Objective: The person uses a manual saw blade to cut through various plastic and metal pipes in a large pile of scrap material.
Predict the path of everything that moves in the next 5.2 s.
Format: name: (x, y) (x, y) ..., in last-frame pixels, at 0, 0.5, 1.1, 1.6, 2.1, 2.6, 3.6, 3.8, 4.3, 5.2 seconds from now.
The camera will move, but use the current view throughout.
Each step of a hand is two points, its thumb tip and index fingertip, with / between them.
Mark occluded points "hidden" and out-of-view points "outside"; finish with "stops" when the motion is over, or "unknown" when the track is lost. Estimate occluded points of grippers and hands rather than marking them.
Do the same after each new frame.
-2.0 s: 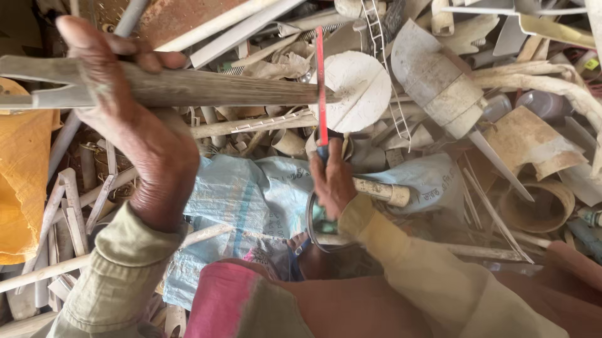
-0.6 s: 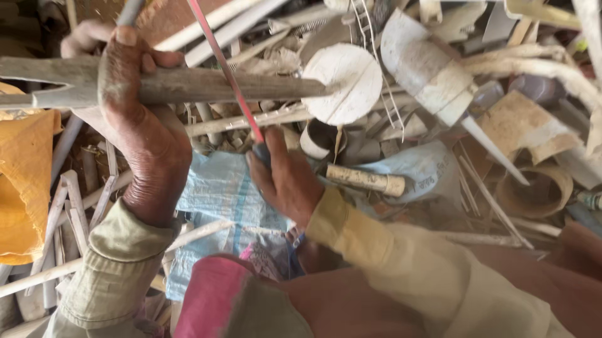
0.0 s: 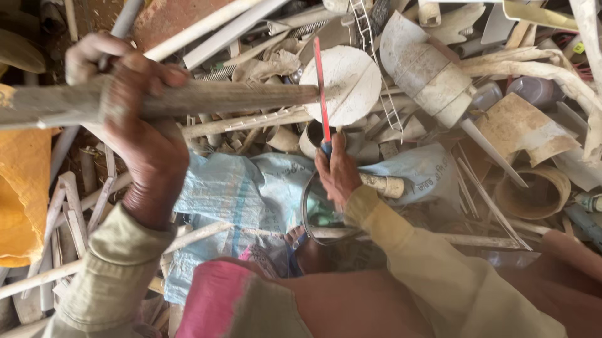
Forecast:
grey split plastic pipe: (171, 99) (129, 102) (200, 94) (193, 100) (201, 92) (255, 96) (202, 80) (199, 83) (214, 91) (198, 95)
red saw blade with handle: (323, 101) (295, 93) (289, 98) (311, 94) (313, 78) (329, 64) (322, 70) (322, 51) (296, 63) (293, 72)
left hand: (134, 56)/(114, 47) (161, 74)/(148, 60) (190, 51)/(187, 49) (156, 50)/(162, 57) (180, 56)/(181, 52) (281, 104)/(259, 56) (187, 22)/(231, 39) (144, 10)/(200, 18) (165, 29)/(203, 35) (146, 40)/(183, 26)
right hand: (309, 144)/(316, 135) (297, 156)/(305, 144) (289, 155)/(296, 143) (309, 154)/(312, 132) (317, 140)/(316, 130) (333, 134)/(329, 118) (328, 133)/(323, 121) (326, 132)/(324, 118) (308, 130)/(311, 122) (298, 132)/(300, 136)

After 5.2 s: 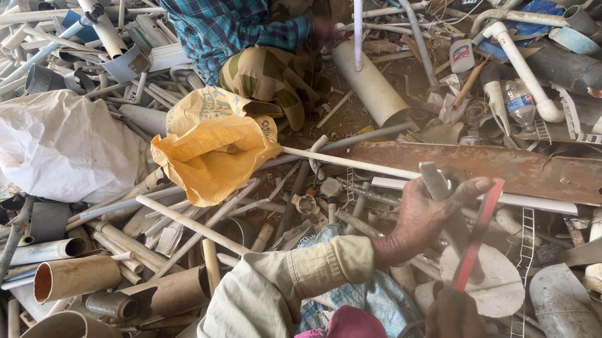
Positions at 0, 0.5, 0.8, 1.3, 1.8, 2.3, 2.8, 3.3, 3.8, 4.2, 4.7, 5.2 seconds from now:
grey split plastic pipe: (453, 223) (452, 210) (443, 209) (444, 201) (440, 205) (426, 207) (431, 209) (429, 209) (447, 208) (452, 193) (463, 198) (443, 196)
red saw blade with handle: (475, 242) (472, 239) (460, 243) (455, 231) (451, 222) (467, 250) (485, 285) (485, 254) (438, 286) (426, 278) (408, 270) (473, 290)
left hand: (473, 191)/(470, 187) (458, 187)/(445, 174) (461, 178)/(448, 178) (464, 171)/(449, 170) (462, 172)/(447, 174) (440, 178)/(434, 186) (447, 180)/(444, 191) (441, 182)/(439, 187) (468, 173)/(451, 178) (469, 165)/(447, 162) (477, 172)/(457, 179) (450, 170)/(438, 175)
right hand: (444, 281)/(440, 285) (441, 283)/(430, 290) (451, 297)/(430, 293) (426, 290)/(416, 296) (438, 291)/(429, 286) (455, 291)/(436, 295) (473, 304)/(456, 315) (452, 313)/(465, 288) (434, 305)/(428, 286) (422, 295)/(413, 280) (402, 292)/(400, 276) (420, 285)/(415, 281)

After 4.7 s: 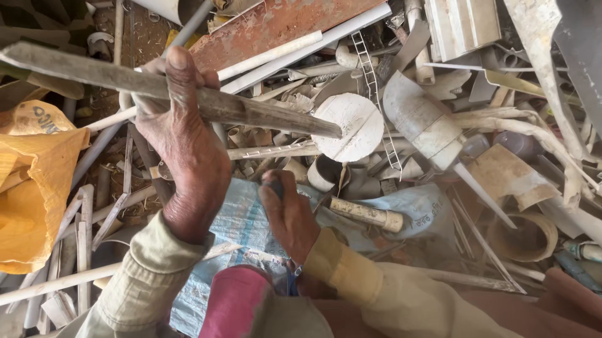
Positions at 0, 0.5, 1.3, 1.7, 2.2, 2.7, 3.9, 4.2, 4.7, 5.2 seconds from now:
grey split plastic pipe: (202, 102) (192, 112) (233, 146) (389, 100) (468, 37) (333, 44) (203, 99) (219, 105) (213, 106) (242, 100)
red saw blade with handle: (273, 180) (324, 160) (430, 117) (532, 82) outside (478, 43) (293, 118) (273, 98) (334, 147) (342, 146)
left hand: (174, 64)/(185, 83) (158, 79)/(170, 89) (131, 125)/(158, 128) (249, 154)/(283, 151) (336, 184)/(345, 144) (355, 62)/outside (187, 69)/(190, 61) (211, 68)/(194, 64) (212, 65)/(198, 61) (283, 81)/(248, 54)
right hand: (277, 204)/(272, 190) (295, 182)/(295, 179) (362, 154)/(363, 150) (416, 102)/(442, 85) (436, 96)/(472, 67) (376, 118)/(384, 114) (292, 181)/(288, 185) (285, 186)/(278, 190) (325, 183)/(316, 190) (328, 178)/(321, 193)

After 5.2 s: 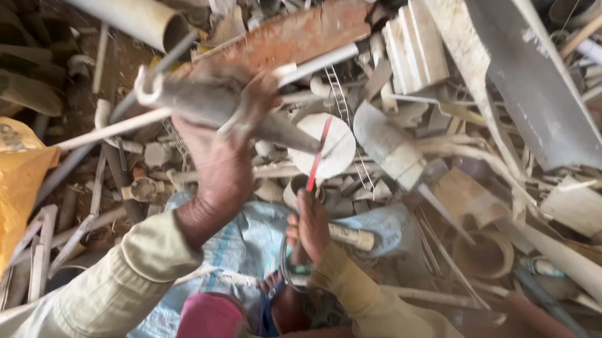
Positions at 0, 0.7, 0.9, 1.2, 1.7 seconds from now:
grey split plastic pipe: (230, 113) (238, 58) (220, 96) (215, 107) (192, 119)
red saw blade with handle: (317, 164) (293, 114) (299, 148) (282, 122) (295, 161)
left hand: (265, 98)/(236, 77) (291, 30)/outside (223, 40)/(215, 27) (196, 78)/(158, 59) (173, 59)/(186, 79)
right hand: (304, 194)/(298, 208) (285, 199)/(276, 208) (295, 179)/(295, 197) (286, 183)/(277, 199) (294, 195)/(286, 206)

